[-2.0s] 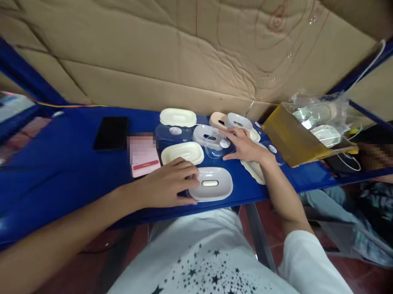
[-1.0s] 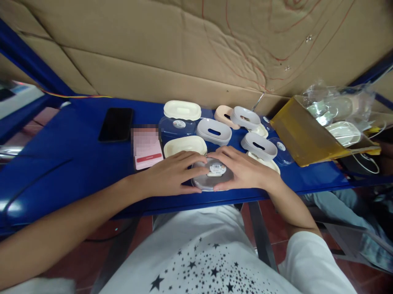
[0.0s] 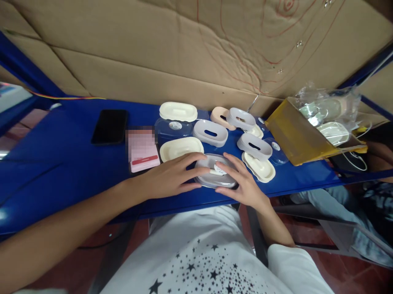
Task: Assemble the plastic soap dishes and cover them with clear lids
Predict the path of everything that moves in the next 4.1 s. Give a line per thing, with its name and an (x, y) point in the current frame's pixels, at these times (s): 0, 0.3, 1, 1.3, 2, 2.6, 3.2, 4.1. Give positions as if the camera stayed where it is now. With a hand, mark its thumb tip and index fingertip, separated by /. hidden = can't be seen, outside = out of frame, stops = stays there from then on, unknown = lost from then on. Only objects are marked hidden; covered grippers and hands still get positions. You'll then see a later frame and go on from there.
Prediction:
lavender soap dish with cream base: (216, 172) (216, 172) (222, 168) (224, 160) (249, 142) stops
clear plastic lid: (216, 170) (216, 170) (222, 165) (224, 158) (250, 139) stops
cream soap dish base: (259, 167) (259, 167) (259, 167) (259, 167) (255, 165) (255, 165) (258, 169) (199, 186)
lavender slotted soap dish tray: (255, 146) (255, 146) (255, 146) (255, 146) (255, 146) (248, 141) (260, 159) (201, 171)
cream soap dish base: (182, 149) (182, 149) (187, 149) (187, 152) (198, 175) (199, 172) (198, 168) (220, 152)
left hand: (200, 183)/(209, 173) (199, 182)/(209, 172) (192, 169)/(200, 159) (187, 164)/(187, 162) (191, 188)/(200, 183) (194, 184)/(201, 178) (194, 180)/(203, 173) (190, 188)/(197, 172)
right hand: (216, 191)/(216, 163) (215, 189)/(215, 162) (221, 181)/(219, 163) (224, 173)/(224, 153) (250, 167)/(251, 153) (259, 152)/(260, 144) (257, 173)/(263, 166) (210, 199)/(207, 179)

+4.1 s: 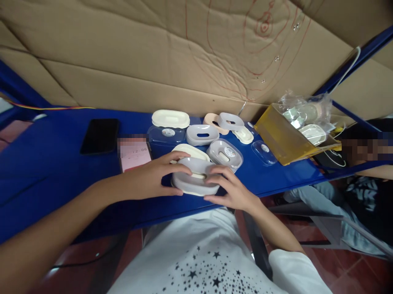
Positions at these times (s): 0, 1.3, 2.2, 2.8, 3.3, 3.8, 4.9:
lavender slotted soap dish tray: (195, 176) (195, 178) (196, 182) (203, 185) (259, 168) (264, 167) (264, 167)
clear plastic lid: (264, 153) (270, 149) (195, 178) (203, 180) (258, 165) (265, 164) (265, 164)
cream soap dish base: (190, 153) (190, 153) (190, 153) (190, 153) (190, 153) (222, 156) (224, 163)
lavender slotted soap dish tray: (203, 135) (203, 135) (203, 135) (203, 135) (203, 135) (203, 135) (221, 146)
clear plastic lid: (166, 136) (166, 136) (166, 136) (166, 136) (166, 136) (183, 159) (179, 151)
left hand: (185, 193)/(191, 177) (189, 195)/(198, 166) (190, 202)/(201, 161) (192, 201)/(202, 166) (172, 153)/(173, 136) (185, 173)/(185, 151) (180, 163)/(179, 148)
right hand: (206, 202)/(202, 183) (274, 154)/(275, 149) (212, 194)/(204, 177) (213, 199)/(208, 182) (262, 178)/(265, 162) (227, 164)/(220, 163) (230, 154)/(222, 150)

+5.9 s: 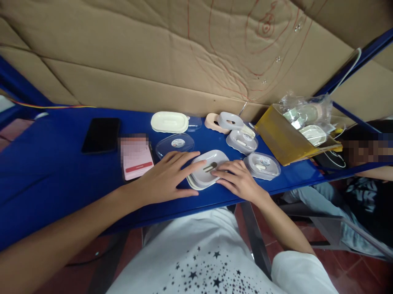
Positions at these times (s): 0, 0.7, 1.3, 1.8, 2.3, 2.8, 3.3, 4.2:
lavender slotted soap dish tray: (208, 168) (204, 171) (198, 173) (199, 174) (189, 162) (189, 161) (186, 160) (185, 152)
clear plastic lid: (175, 147) (175, 147) (175, 147) (180, 147) (192, 145) (189, 156) (186, 156) (185, 149)
cream soap dish base: (170, 123) (170, 123) (183, 120) (195, 130) stops
left hand: (197, 189)/(206, 164) (193, 195)/(197, 179) (188, 190)/(189, 176) (187, 192)/(187, 177) (188, 176)/(183, 156) (188, 172)/(185, 145) (184, 174)/(181, 151) (181, 163)/(179, 141)
right hand: (219, 181)/(212, 174) (208, 150)/(195, 144) (197, 133)/(194, 129) (193, 157)/(181, 144) (204, 153)/(199, 143) (202, 168)/(191, 161) (202, 167)/(185, 166) (202, 140)/(197, 127)

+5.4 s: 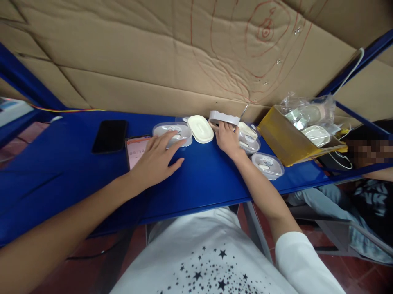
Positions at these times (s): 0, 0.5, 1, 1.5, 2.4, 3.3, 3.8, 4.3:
cream soap dish base: (200, 129) (200, 129) (200, 129) (200, 136) (201, 159) (191, 167) hidden hidden
lavender slotted soap dish tray: (224, 119) (221, 112) (208, 118) (211, 128) (207, 149) (198, 157) (192, 160) (207, 139)
left hand: (182, 156)/(184, 142) (184, 159)/(188, 145) (184, 161)/(190, 148) (185, 162)/(190, 152) (195, 182)/(208, 180) (189, 173)/(191, 148) (189, 174)/(189, 151) (177, 152)/(177, 134)
right hand: (219, 131)/(219, 122) (211, 132)/(213, 114) (199, 141)/(200, 126) (206, 144)/(205, 142) (205, 160)/(200, 148) (196, 170)/(188, 160) (195, 174)/(183, 165) (214, 146)/(207, 139)

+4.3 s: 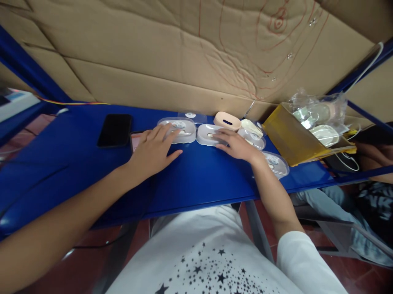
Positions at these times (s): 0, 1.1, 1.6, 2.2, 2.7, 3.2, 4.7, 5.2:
lavender slotted soap dish tray: (212, 136) (216, 138) (216, 138) (216, 138) (201, 147) (196, 148) (184, 128) (184, 128)
clear plastic lid: (192, 118) (196, 116) (217, 132) (217, 133) (201, 143) (197, 144) (184, 125) (184, 125)
peach slotted soap dish tray: (227, 121) (227, 121) (227, 121) (227, 121) (227, 121) (224, 124) (209, 162) (199, 157)
cream soap dish base: (252, 127) (252, 127) (252, 127) (252, 127) (252, 127) (252, 127) (240, 124) (220, 123)
left hand: (181, 148)/(182, 130) (181, 152)/(183, 134) (187, 153)/(189, 133) (190, 159)/(194, 143) (190, 159)/(194, 141) (188, 156)/(186, 146) (196, 173)/(197, 171) (192, 172)/(193, 169)
right hand: (218, 143)/(211, 136) (199, 129)/(196, 113) (223, 145)/(216, 125) (219, 149)/(213, 127) (203, 160)/(197, 133) (219, 137)/(217, 125) (236, 127)/(236, 124) (223, 129)/(221, 128)

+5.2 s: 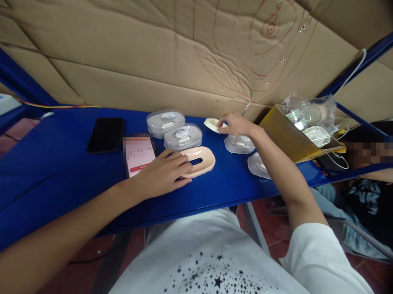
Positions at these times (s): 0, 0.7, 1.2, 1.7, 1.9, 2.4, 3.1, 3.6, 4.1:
peach slotted soap dish tray: (196, 162) (191, 150) (212, 168) (209, 169) (208, 169) (204, 162) (198, 160) (197, 162) (195, 163)
cream soap dish base: (216, 126) (205, 175) (211, 183) hidden hidden hidden hidden hidden hidden
clear plastic lid: hidden (250, 130) (250, 130) (250, 130) (250, 130) (250, 128) (214, 137) (198, 158) (195, 159)
left hand: (189, 176)/(189, 173) (187, 163)/(187, 159) (204, 190)/(207, 180) (201, 187)/(209, 182) (199, 186)/(208, 182) (190, 173)/(196, 172) (191, 166)/(190, 133) (191, 171)/(193, 145) (188, 174)/(192, 148)
right hand: (219, 131)/(217, 130) (208, 184)/(203, 184) (226, 179)/(216, 167) (224, 178)/(214, 167) (223, 175)/(212, 165) (247, 120)/(252, 118) (222, 156)/(222, 135) (204, 175)/(202, 156) (202, 179)/(197, 160)

